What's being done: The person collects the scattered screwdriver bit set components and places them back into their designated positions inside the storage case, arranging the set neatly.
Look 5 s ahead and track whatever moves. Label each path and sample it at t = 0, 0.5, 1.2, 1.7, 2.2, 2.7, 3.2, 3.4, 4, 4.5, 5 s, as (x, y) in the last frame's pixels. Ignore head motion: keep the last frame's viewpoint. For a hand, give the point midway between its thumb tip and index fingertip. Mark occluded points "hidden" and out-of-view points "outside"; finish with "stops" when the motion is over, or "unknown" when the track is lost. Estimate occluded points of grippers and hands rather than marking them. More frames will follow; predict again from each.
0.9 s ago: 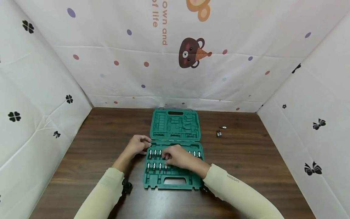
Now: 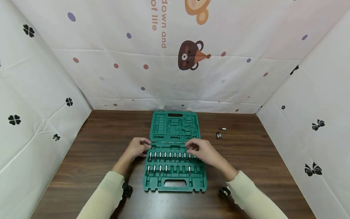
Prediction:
silver socket bit with dark tip: (223, 129) (223, 129) (223, 129) (223, 129) (223, 129) (223, 129) (223, 129) (223, 130) (225, 132) (221, 134) (210, 136)
right hand: (187, 150) (206, 138) (221, 130) (227, 127) (226, 127) (225, 129) (225, 130) (226, 130) (228, 133) (223, 135) (211, 137)

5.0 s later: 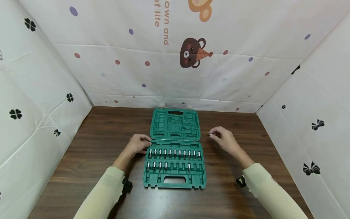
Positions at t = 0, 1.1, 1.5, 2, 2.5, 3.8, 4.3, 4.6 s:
silver socket bit with dark tip: (211, 134) (188, 150) (181, 155) (177, 162) (172, 165) stops
right hand: (212, 136) (188, 152) (181, 158) (176, 164) (172, 167) (170, 165) stops

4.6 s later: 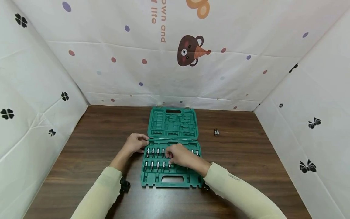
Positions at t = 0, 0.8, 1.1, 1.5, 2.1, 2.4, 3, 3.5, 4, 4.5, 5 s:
right hand: (168, 163) (168, 163) (172, 159) (182, 153) (194, 145) (204, 139) (219, 131) (220, 130) stops

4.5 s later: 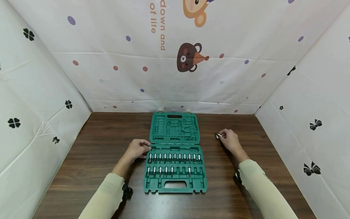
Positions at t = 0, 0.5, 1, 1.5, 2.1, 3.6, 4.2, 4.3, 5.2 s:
silver socket bit with dark tip: (219, 134) (220, 134) (219, 135) (213, 135) (202, 140) (179, 167) (178, 169) stops
right hand: (222, 137) (223, 136) (221, 136) (215, 137) (203, 141) (180, 169) (177, 170) stops

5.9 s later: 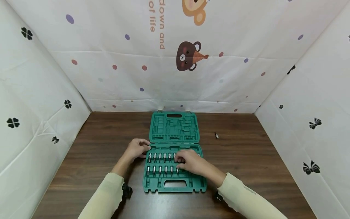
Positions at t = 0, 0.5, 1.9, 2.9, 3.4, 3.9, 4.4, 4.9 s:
silver socket bit with dark tip: (217, 136) (217, 136) (217, 136) (216, 136) (215, 134) (210, 137) (203, 142) (194, 151)
right hand: (177, 166) (189, 154) (217, 135) (218, 137) (217, 136) (212, 139) (204, 144) (195, 153)

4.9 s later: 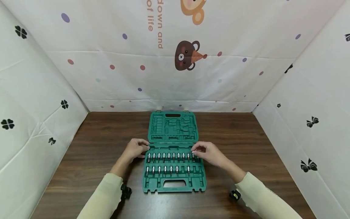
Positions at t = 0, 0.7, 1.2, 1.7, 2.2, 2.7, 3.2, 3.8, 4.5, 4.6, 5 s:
silver socket bit with dark tip: (194, 151) (186, 163) (183, 168) stops
left hand: (149, 147) (149, 147) (149, 147) (149, 146) (149, 147) (149, 147) (149, 147) (150, 142) (153, 126) (152, 124) (147, 122)
right hand: (194, 153) (186, 166) (184, 171) (182, 171) (181, 168) (182, 168) (181, 167) (183, 153) (196, 126) (198, 125) (199, 122)

